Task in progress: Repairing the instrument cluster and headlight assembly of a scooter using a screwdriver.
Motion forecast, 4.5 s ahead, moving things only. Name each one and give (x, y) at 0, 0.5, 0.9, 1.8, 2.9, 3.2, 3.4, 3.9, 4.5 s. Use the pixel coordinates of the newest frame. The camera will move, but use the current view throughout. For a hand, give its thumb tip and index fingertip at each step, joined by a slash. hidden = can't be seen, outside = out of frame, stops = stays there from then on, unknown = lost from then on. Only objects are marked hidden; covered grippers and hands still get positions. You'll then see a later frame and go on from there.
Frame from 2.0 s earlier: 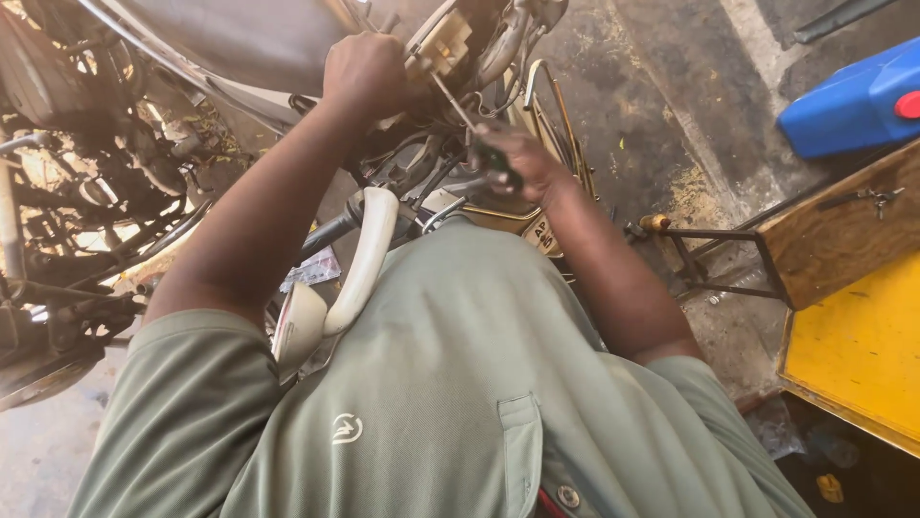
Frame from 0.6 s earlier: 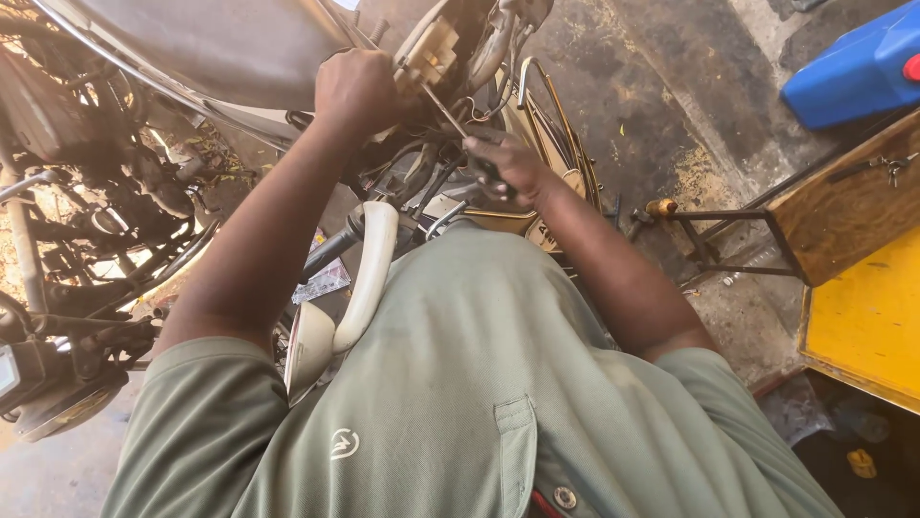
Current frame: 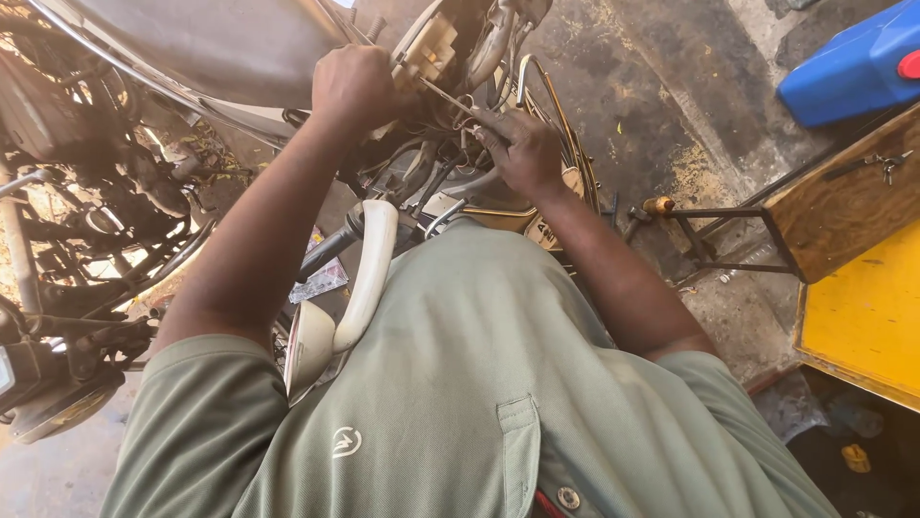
scooter instrument cluster housing: (425, 45) (435, 43) (424, 46) hidden (422, 61) (421, 58) (422, 58) (441, 34) (442, 39)
right hand: (474, 137)/(476, 112) (471, 143)/(476, 117) (474, 140)/(475, 114) (502, 143)/(484, 120) (524, 135)/(513, 145) (527, 139)/(514, 147) (519, 140)/(513, 135) (519, 142)/(509, 144) (521, 143)/(516, 142)

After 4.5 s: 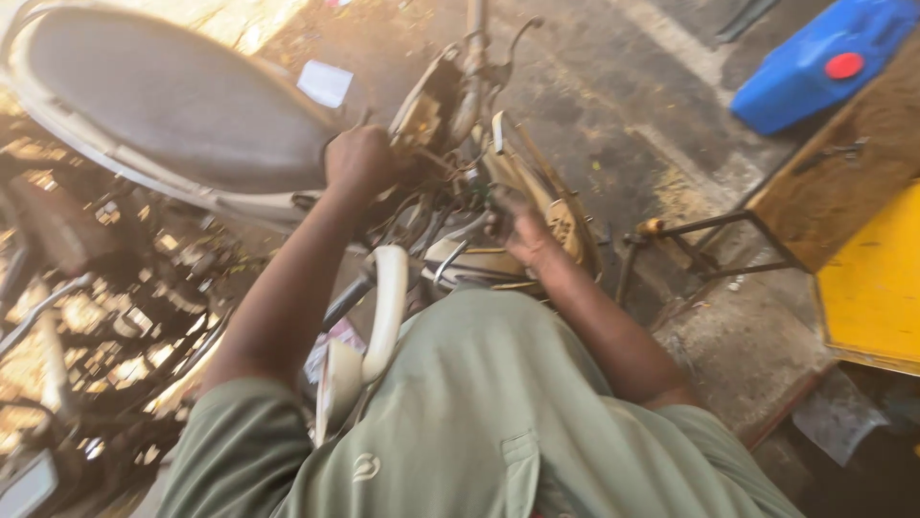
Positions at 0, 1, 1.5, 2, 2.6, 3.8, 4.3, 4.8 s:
green-handled screwdriver: (460, 177) (465, 178) (469, 186) (469, 181) (468, 181) (474, 184) (546, 215) (643, 218)
scooter instrument cluster housing: (417, 118) (417, 120) (420, 112) (420, 111) (421, 110) (424, 107) (426, 99) (417, 128)
left hand: (414, 160)/(380, 159) (414, 161)/(382, 150) (406, 146)/(407, 145) (406, 152)/(408, 150) (411, 150)/(408, 150) (410, 151)/(410, 151) (420, 157)/(417, 153) (361, 169)/(372, 174)
right hand: (500, 192)/(496, 191) (501, 189)/(495, 189) (504, 188)/(497, 200) (500, 191)/(498, 193) (502, 191)/(497, 193) (505, 190)/(502, 194) (557, 220)/(540, 209) (632, 229)/(627, 225)

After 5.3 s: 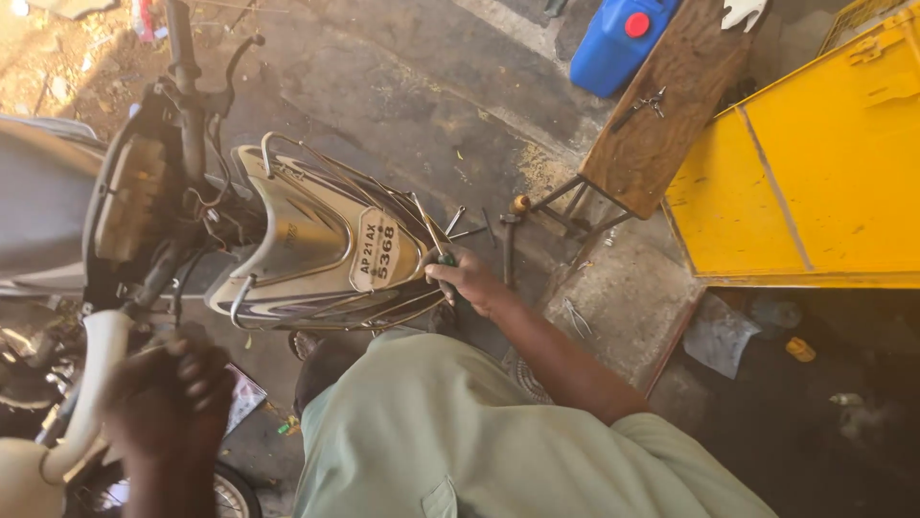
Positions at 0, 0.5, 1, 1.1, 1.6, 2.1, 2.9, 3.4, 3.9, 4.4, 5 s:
green-handled screwdriver: (440, 250) (357, 312) (280, 394) (267, 424) (239, 439) (266, 410) (308, 378) (307, 422) (312, 367) (430, 308) (452, 258)
handful of small metal screws: hidden (297, 347) (260, 421) (257, 431) (242, 476) (261, 423) (292, 406) hidden hidden hidden hidden
left hand: (144, 353)/(167, 349) (252, 344)/(281, 322) (206, 431)/(249, 376) (204, 443)/(252, 386) (195, 483)/(236, 433) (200, 445)/(241, 366) (223, 427)/(269, 341) (209, 448)/(274, 354) (243, 408)/(278, 416) (242, 438)/(269, 427) (283, 359)/(306, 360)
right hand: (430, 269)/(426, 265) (344, 344)/(339, 328) (276, 415)/(268, 407) (263, 434)/(245, 426) (248, 451)/(234, 445) (264, 421)/(246, 419) (304, 388)/(291, 390) (318, 426)/(291, 425) (323, 395)/(318, 391) (436, 315)/(438, 305) (462, 271)/(463, 258)

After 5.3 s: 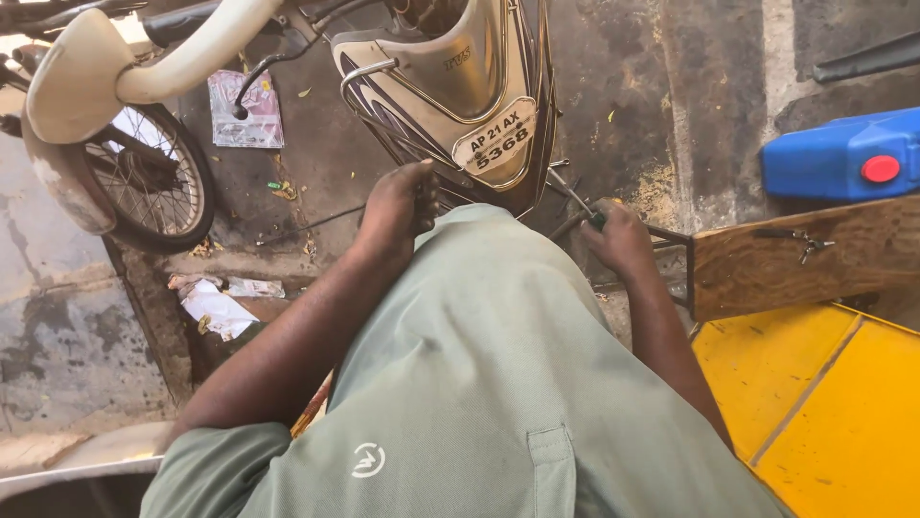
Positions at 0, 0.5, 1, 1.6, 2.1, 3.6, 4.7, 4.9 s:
green-handled screwdriver: (588, 210) (546, 122) outside outside outside outside outside (433, 23)
left hand: (425, 164)/(428, 183) outside outside outside outside outside outside outside
right hand: (583, 225)/(591, 214) (525, 126)/(528, 121) outside outside outside outside outside (430, 47)/(433, 20)

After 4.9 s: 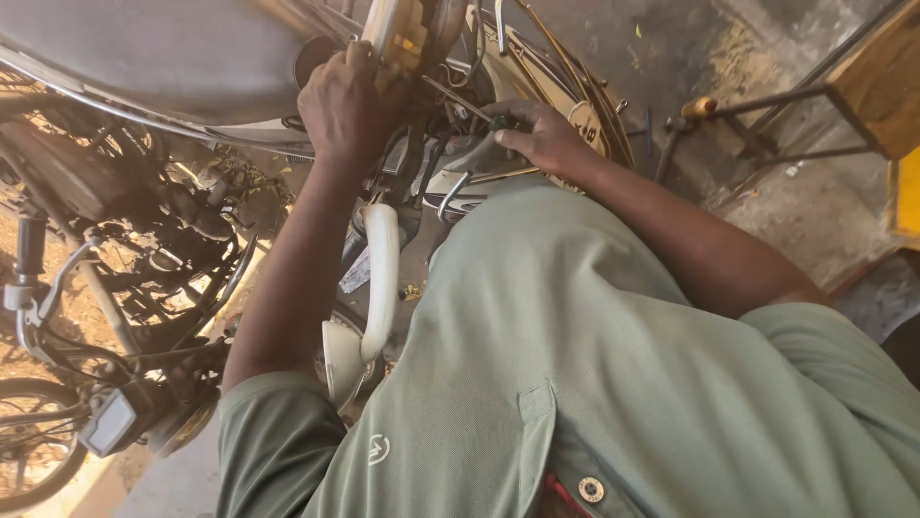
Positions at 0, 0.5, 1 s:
green-handled screwdriver: (486, 117) (469, 117) (466, 121)

